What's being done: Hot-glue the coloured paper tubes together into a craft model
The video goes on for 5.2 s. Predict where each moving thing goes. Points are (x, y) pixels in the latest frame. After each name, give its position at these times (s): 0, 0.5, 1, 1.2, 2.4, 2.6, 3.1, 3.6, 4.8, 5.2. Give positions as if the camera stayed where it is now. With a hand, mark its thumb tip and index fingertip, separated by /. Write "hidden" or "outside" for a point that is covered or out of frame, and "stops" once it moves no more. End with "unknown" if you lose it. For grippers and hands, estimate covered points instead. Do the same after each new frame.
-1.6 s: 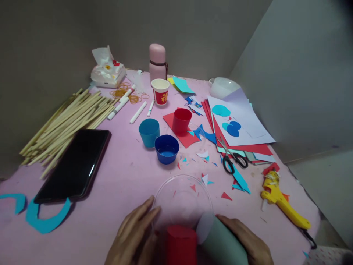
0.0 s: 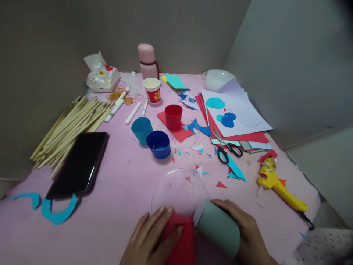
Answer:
yellow hot glue gun: (275, 184) (275, 184) (275, 184) (275, 184) (275, 184) (275, 184) (264, 175) (300, 190) (245, 201) (246, 198)
right hand: (224, 222)/(211, 207) (224, 221)/(211, 207) (229, 228)/(214, 205) (228, 224)/(214, 204) (271, 211)/(265, 192) (281, 193)/(281, 178) (272, 186)/(269, 171) (282, 200)/(279, 186) (242, 221)/(221, 195) (244, 219)/(224, 193)

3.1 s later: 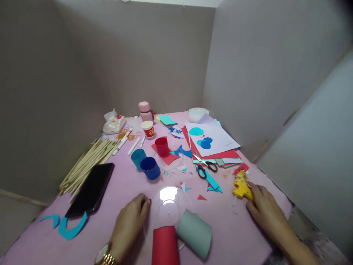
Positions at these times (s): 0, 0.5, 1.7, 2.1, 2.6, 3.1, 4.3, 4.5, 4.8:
yellow hot glue gun: (244, 188) (263, 195) (206, 202) (208, 200) (209, 204) (193, 203) (171, 201) stops
dark blue paper tube: (150, 168) (150, 168) (150, 168) (150, 168) (146, 197) (145, 205) stops
left hand: (150, 199)/(150, 207) (154, 192)/(155, 198) (150, 189)/(153, 191) (147, 177)/(147, 168) (135, 203)/(135, 208) (133, 211)/(136, 215) stops
right hand: (250, 198)/(247, 184) (251, 206)/(251, 195) (205, 217)/(193, 201) (208, 217)/(196, 200) (207, 223)/(195, 200) (191, 221)/(178, 207) (173, 217)/(160, 209) stops

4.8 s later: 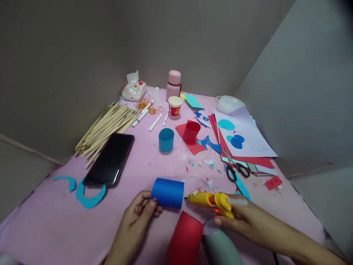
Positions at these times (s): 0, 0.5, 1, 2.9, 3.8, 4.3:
left hand: (157, 198)/(158, 202) (161, 200)/(162, 204) (162, 201)/(164, 204) (153, 196)/(151, 199) (154, 196)/(153, 200) (155, 198)/(154, 201)
right hand: (213, 221)/(195, 203) (215, 219)/(198, 204) (217, 220)/(201, 207) (214, 222)/(198, 204) (215, 223)/(200, 210) (214, 225)/(198, 207)

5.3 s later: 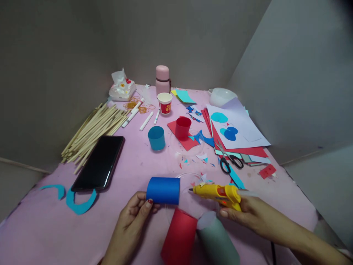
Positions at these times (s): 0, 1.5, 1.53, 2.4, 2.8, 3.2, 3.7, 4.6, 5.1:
yellow hot glue gun: (221, 194) (224, 194) (224, 194) (224, 195) (227, 196) (246, 189) (276, 200) (265, 201) (262, 201)
red paper tube: (183, 128) (183, 128) (183, 128) (183, 128) (183, 128) (183, 128) (183, 128) (184, 130) (200, 175)
left hand: (152, 199)/(154, 203) (156, 199)/(158, 202) (156, 199)/(158, 202) (157, 201)/(159, 201) (155, 202)/(149, 189) (142, 203)/(130, 185) (162, 137)/(159, 131) (191, 130)/(189, 126) (206, 160)/(205, 164)
right hand: (217, 211)/(211, 211) (221, 211)/(209, 201) (221, 211)/(209, 203) (222, 212)/(207, 201) (224, 215)/(207, 196) (240, 205)/(229, 202) (267, 208)/(255, 209) (260, 208)/(248, 213) (257, 208)/(246, 214)

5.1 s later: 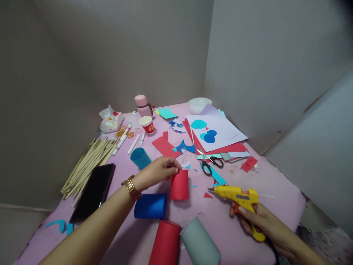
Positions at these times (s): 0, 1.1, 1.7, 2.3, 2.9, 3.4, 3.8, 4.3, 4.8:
yellow hot glue gun: (241, 197) (233, 197) (237, 198) (227, 210) (222, 210) (263, 194) (263, 199) (253, 196) (251, 196)
turquoise paper tube: (141, 158) (141, 158) (141, 158) (141, 158) (182, 178) (216, 184) (200, 170) (158, 149) (145, 164)
red paper tube: (180, 185) (178, 180) (164, 144) stops
left hand: (180, 171)/(182, 173) (172, 165)/(173, 167) (164, 143)/(167, 138) (137, 160)/(139, 161) (177, 169)/(181, 172) (218, 203)/(216, 207) (201, 165)/(204, 169) (156, 146)/(158, 146) (182, 178)/(187, 174)
right hand: (235, 205)/(232, 214) (225, 206)/(223, 211) (228, 209)/(227, 212) (223, 226)/(211, 214) (222, 230)/(213, 225) (251, 203)/(249, 209) (251, 204)/(246, 208) (242, 201)/(238, 211) (239, 199)/(238, 209)

